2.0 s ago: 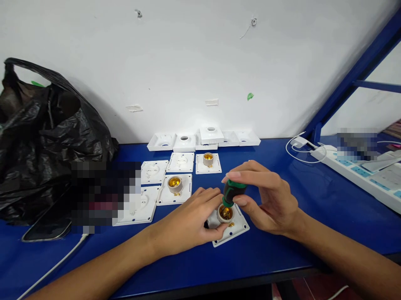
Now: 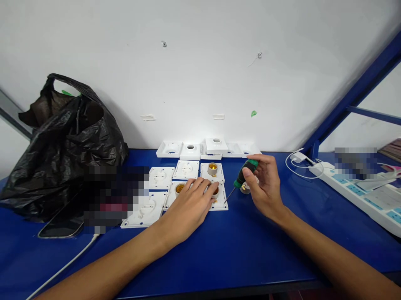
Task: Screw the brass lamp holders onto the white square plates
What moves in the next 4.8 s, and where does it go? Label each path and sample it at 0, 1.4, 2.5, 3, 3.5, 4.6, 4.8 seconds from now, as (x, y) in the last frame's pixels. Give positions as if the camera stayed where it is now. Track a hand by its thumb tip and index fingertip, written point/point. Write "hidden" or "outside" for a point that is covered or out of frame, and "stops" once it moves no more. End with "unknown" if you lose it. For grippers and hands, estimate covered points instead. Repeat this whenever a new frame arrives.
green and black screwdriver: (243, 176) (258, 167) (249, 172) (251, 168) (249, 170) (239, 177) (241, 180)
white plate with brass lamp holder: (216, 196) (215, 194) (215, 196) (183, 191) (183, 195) stops
white plate with brass lamp holder: (179, 193) (179, 193) (187, 169) stops
white square plate: (186, 170) (232, 219) (238, 237) (238, 237) (233, 216) (226, 218) (224, 216)
left hand: (215, 198)/(220, 186) (225, 243)/(231, 250) (218, 185)/(218, 179) (217, 213)/(220, 202) (234, 225)/(232, 209) (225, 233)/(226, 215) (224, 233)/(221, 214)
right hand: (243, 171)/(247, 160) (256, 161)/(263, 152) (246, 168)/(250, 159) (247, 164)/(250, 156) (246, 164)/(250, 156) (232, 178)/(235, 167) (233, 181)/(242, 165)

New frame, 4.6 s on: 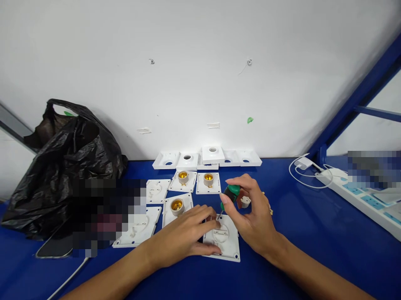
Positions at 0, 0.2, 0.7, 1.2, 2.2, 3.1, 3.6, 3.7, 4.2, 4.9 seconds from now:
green and black screwdriver: (229, 197) (232, 200) (235, 211) (247, 204) (246, 199) (268, 179) (263, 185) (263, 182) (280, 168) (279, 166)
left hand: (219, 255)/(221, 233) (219, 254)/(216, 231) (227, 261)/(220, 233) (231, 247)/(219, 231) (229, 231)/(220, 215) (227, 230)/(221, 213) (227, 225)/(223, 217) (225, 223)/(222, 218) (240, 209)/(254, 212) (233, 204)/(241, 207)
right hand: (223, 197)/(225, 186) (225, 199)/(231, 183) (229, 210)/(232, 191) (228, 199)/(240, 192) (234, 190)/(242, 181) (259, 168)/(265, 166) (252, 173)/(256, 175) (253, 170)/(258, 172) (274, 154)/(278, 158) (272, 156)/(277, 159)

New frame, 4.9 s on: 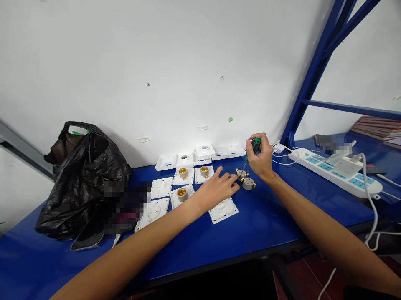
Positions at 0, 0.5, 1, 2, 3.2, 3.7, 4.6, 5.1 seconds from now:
green and black screwdriver: (252, 148) (248, 152) (239, 161) (238, 165) (227, 175) (217, 173) (233, 163) (237, 164)
white square plate: (222, 208) (222, 208) (222, 208) (220, 208) (220, 217) (223, 214) stops
brass lamp holder: (234, 184) (224, 194) (223, 196) (219, 201) (221, 210) stops
left hand: (226, 185)/(233, 187) (222, 198)/(221, 184) (227, 201)/(222, 193) (225, 207)/(220, 200) (227, 224)/(220, 204) (228, 218)/(220, 208) (228, 216)/(219, 207) (230, 220)/(218, 209)
right hand: (246, 142)/(250, 144) (242, 144)/(244, 146) (232, 153)/(235, 155) (230, 157)/(233, 159) (218, 172)/(218, 169) (209, 175)/(207, 171) (225, 161)/(226, 158) (232, 152)/(236, 154)

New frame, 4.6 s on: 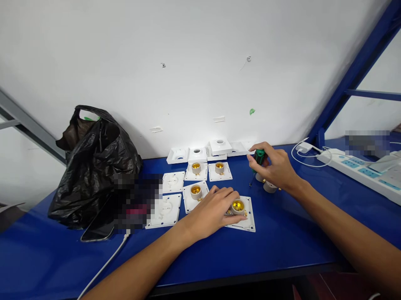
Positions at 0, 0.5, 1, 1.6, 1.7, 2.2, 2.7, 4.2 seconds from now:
green and black screwdriver: (258, 161) (266, 162) (256, 176) (254, 177) (254, 178) (252, 179) (261, 176) (253, 180)
right hand: (248, 157)/(249, 154) (261, 147)/(266, 150) (246, 168)/(251, 167) (245, 169)/(249, 168) (244, 170)/(247, 169) (242, 171)/(246, 170) (252, 167)/(257, 166) (243, 173)/(247, 172)

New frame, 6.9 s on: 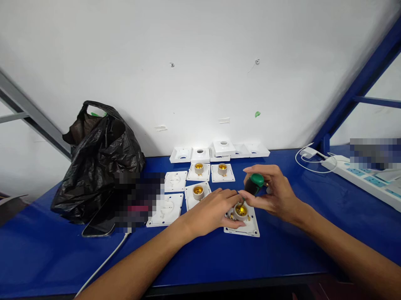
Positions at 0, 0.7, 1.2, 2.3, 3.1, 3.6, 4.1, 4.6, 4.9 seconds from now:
green and black screwdriver: (252, 187) (246, 182) (247, 182) (246, 184) (246, 182) (252, 182) (248, 180) (238, 176) (247, 181)
left hand: (246, 228)/(241, 211) (246, 228)/(244, 207) (246, 228)/(247, 206) (246, 228)/(244, 208) (247, 226)/(244, 210) (247, 228)/(243, 209) (246, 228)/(243, 209) (246, 228)/(240, 211) (247, 228)/(245, 209)
right hand: (241, 193)/(242, 174) (240, 190)/(236, 165) (239, 189)/(239, 165) (240, 188)/(235, 170) (241, 188)/(232, 168) (239, 187)/(238, 173) (242, 184)/(236, 163) (233, 184)/(230, 165) (240, 184)/(243, 167)

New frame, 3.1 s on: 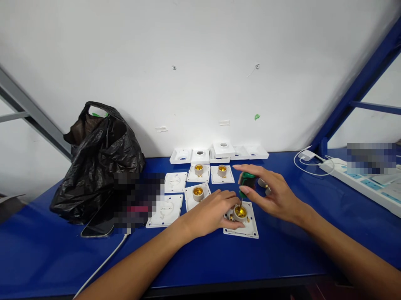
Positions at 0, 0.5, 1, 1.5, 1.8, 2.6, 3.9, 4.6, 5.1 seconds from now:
green and black screwdriver: (246, 184) (252, 184) (248, 182) (238, 178) (247, 183) (248, 187) (253, 186) (248, 183) (248, 183)
right hand: (241, 190)/(232, 170) (239, 188)/(238, 174) (242, 186)/(237, 165) (233, 186)/(231, 167) (240, 186)/(243, 169) (242, 194)/(241, 175) (245, 189)/(245, 172) (246, 189)/(244, 169) (254, 185)/(245, 169)

